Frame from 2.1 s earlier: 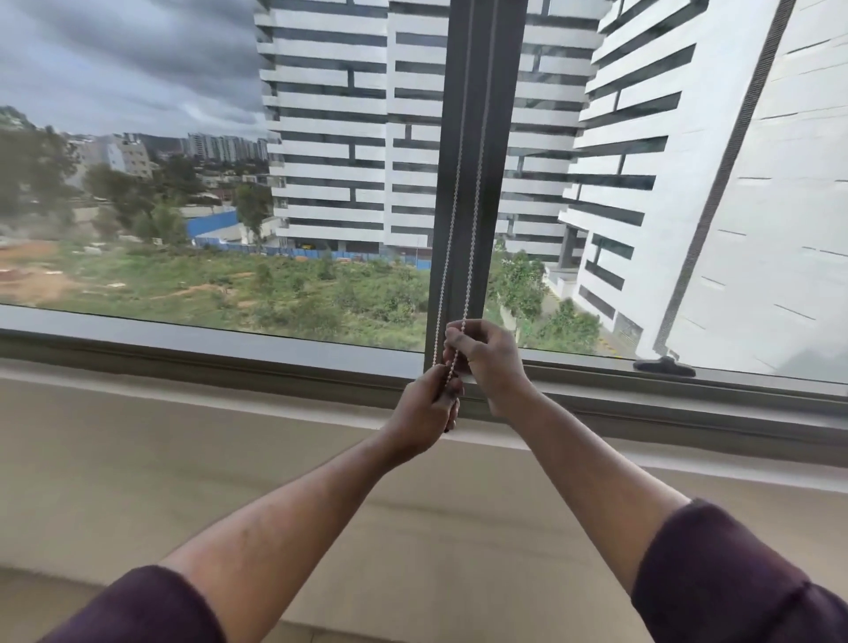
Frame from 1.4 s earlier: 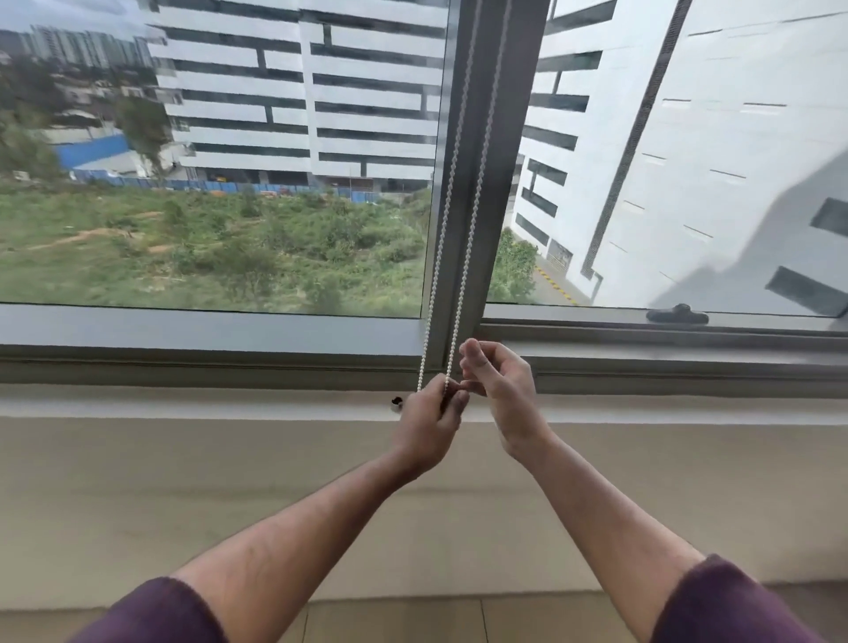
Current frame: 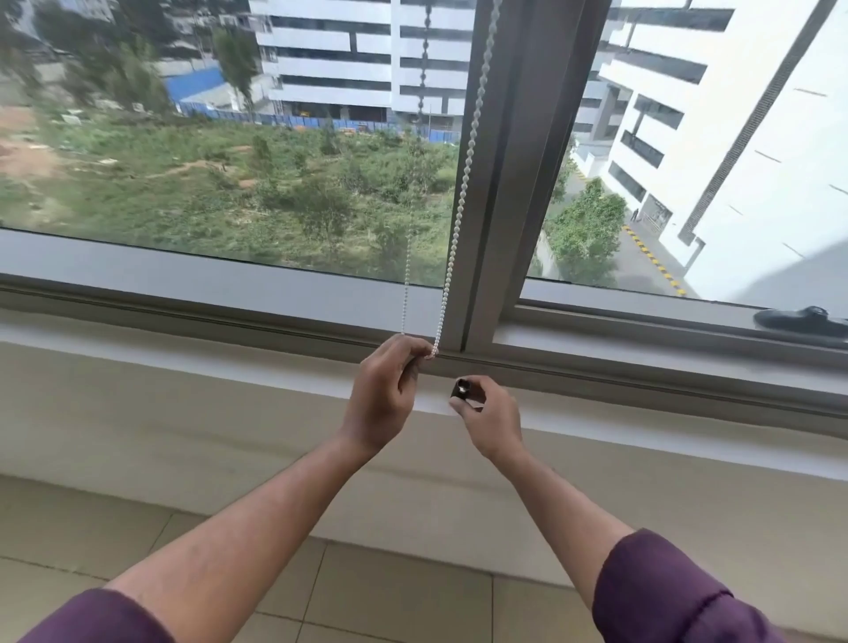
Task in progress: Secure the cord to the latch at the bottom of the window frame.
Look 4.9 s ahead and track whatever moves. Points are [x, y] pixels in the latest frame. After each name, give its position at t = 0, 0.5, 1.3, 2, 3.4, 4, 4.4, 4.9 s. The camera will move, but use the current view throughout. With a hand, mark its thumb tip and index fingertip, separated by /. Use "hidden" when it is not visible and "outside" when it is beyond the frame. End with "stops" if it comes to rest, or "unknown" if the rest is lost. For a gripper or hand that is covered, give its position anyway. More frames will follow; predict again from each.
white beaded blind cord: [448, 278] [438, 280] [474, 323] [480, 288] [497, 284] [496, 279] [471, 274] [448, 263]
black cylindrical cord weight: [465, 390] [428, 397] [393, 441] [407, 425] [400, 422] [391, 419] [380, 405] [363, 385]
left hand: [414, 357]/[427, 352] [409, 365]/[423, 361] [372, 415]/[380, 412] [383, 409]/[387, 405] [391, 404]/[391, 395] [393, 412]/[393, 396] [382, 392]/[379, 380] [360, 367]/[365, 356]
right hand: [453, 401]/[459, 386] [419, 409]/[420, 385] [376, 444]/[392, 425] [377, 437]/[404, 416] [369, 434]/[396, 424] [386, 419]/[391, 408] [367, 419]/[394, 385] [405, 384]/[400, 368]

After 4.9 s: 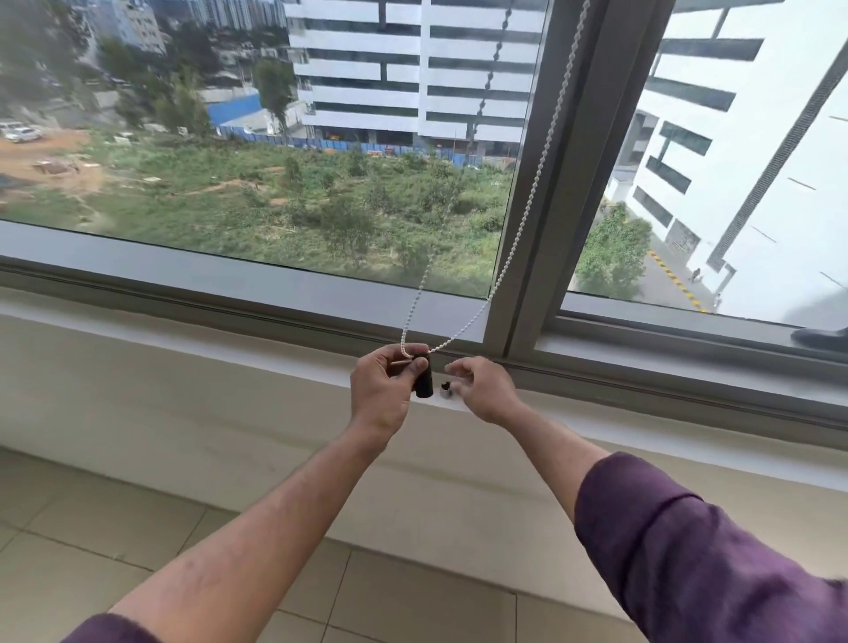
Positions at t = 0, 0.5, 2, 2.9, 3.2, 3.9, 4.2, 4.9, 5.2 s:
white beaded blind cord: [504, 272] [512, 268] [534, 283] [581, 331] [607, 336] [601, 330] [595, 328] [574, 299] [594, 331]
black cylindrical cord weight: [423, 379] [417, 382] [490, 420] [468, 410] [462, 411] [467, 405] [475, 395] [470, 402] [473, 405]
small black and white cap: [447, 390] [452, 397] [515, 408] [495, 396] [500, 389] hidden hidden hidden [503, 383]
left hand: [420, 363]/[424, 353] [416, 366]/[415, 343] [526, 416]/[515, 383] [464, 375]/[476, 392] [454, 372]/[474, 388] [472, 405]/[474, 373] [476, 407]/[483, 378] [466, 368]/[478, 383] [468, 372]/[479, 388]
right hand: [452, 384]/[447, 370] [454, 394]/[445, 391] [516, 413]/[513, 414] [491, 403]/[483, 393] [491, 396]/[495, 370] [504, 388]/[502, 386] [506, 379]/[505, 377] [484, 393]/[482, 375] [490, 393]/[505, 372]

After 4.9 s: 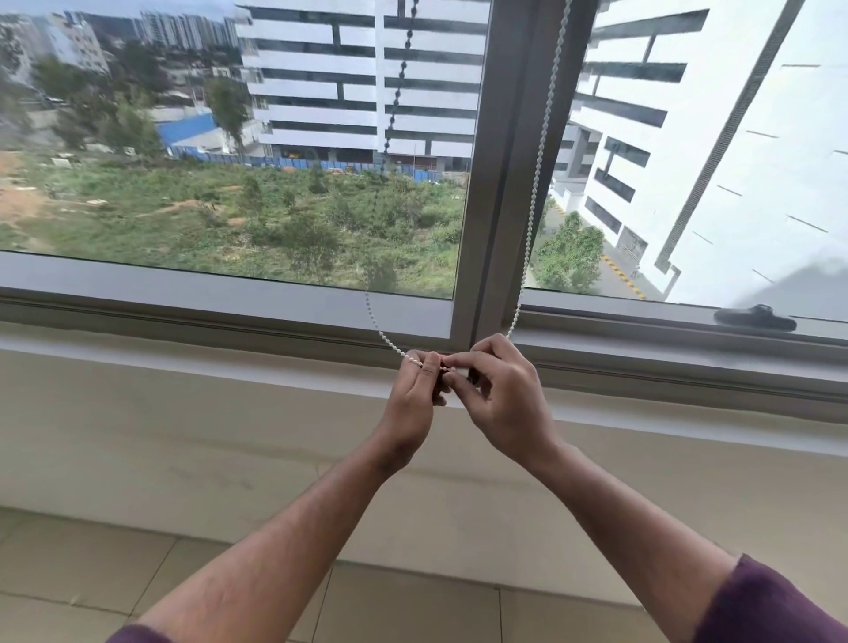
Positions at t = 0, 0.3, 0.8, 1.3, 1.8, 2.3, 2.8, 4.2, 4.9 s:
white beaded blind cord: [522, 285] [540, 311] [553, 314] [547, 313] [535, 311] [537, 312] [542, 310] [549, 306] [535, 308]
black cylindrical cord weight: [439, 384] [441, 387] [444, 386] [441, 377] [445, 374] [445, 382] [444, 381] [432, 375] [421, 373]
small black and white cap: hidden [465, 362] [457, 366] [451, 361] [456, 357] [458, 369] [455, 367] [445, 358] [443, 359]
left hand: [433, 353]/[445, 367] [435, 356]/[446, 372] [439, 360]/[447, 369] [433, 361]/[439, 364] [438, 361]/[442, 365] [443, 371]/[446, 376] [439, 366]/[442, 374] [426, 362]/[429, 364] [425, 368]/[430, 367]
right hand: [450, 373]/[448, 358] [455, 372]/[467, 352] [449, 378]/[455, 356] [449, 373]/[454, 352] [450, 369]/[459, 345] [454, 383]/[455, 357] [446, 384]/[457, 361] [438, 374]/[448, 349] [435, 373]/[449, 352]

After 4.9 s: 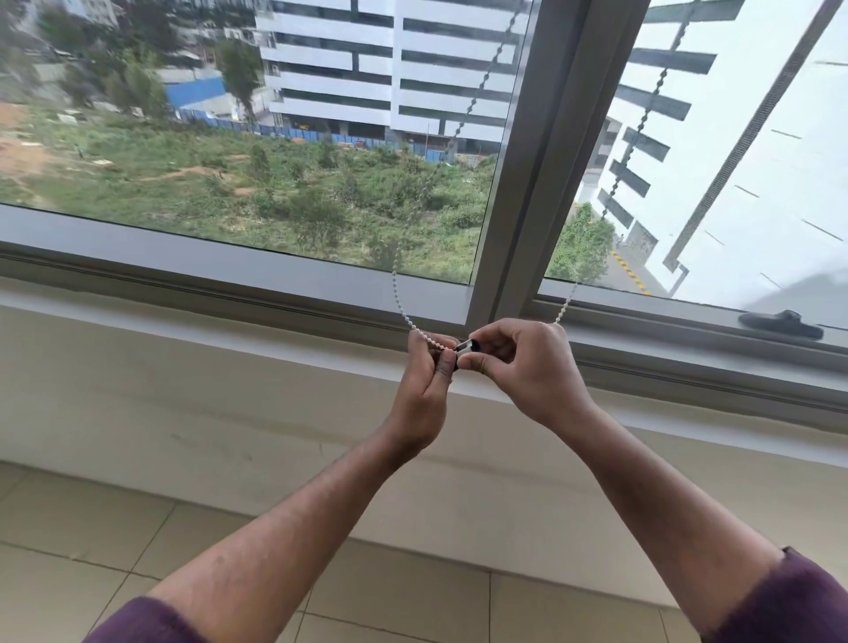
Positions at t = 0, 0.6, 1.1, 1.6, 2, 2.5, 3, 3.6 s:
white beaded blind cord: [567, 300] [567, 305] [585, 306] [566, 310] [562, 310] [535, 271] [509, 268] [536, 253]
black cylindrical cord weight: [441, 359] [448, 363] [450, 362] [455, 374] [458, 371] [461, 402] [460, 400] [490, 372]
small black and white cap: [466, 346] [470, 355] [477, 347] [484, 363] [487, 360] [476, 392] [475, 385] [498, 364]
left hand: [446, 354]/[451, 353] [453, 354]/[459, 353] [461, 356]/[466, 352] [464, 370]/[468, 365] [473, 369]/[472, 356] [463, 413]/[471, 402] [464, 409]/[473, 400] [483, 374]/[497, 354]
right hand: [457, 360]/[472, 340] [471, 369]/[468, 342] [468, 359]/[481, 342] [474, 369]/[487, 363] [477, 364]/[490, 364] [493, 398]/[478, 384] [472, 403]/[474, 385] [495, 380]/[486, 364]

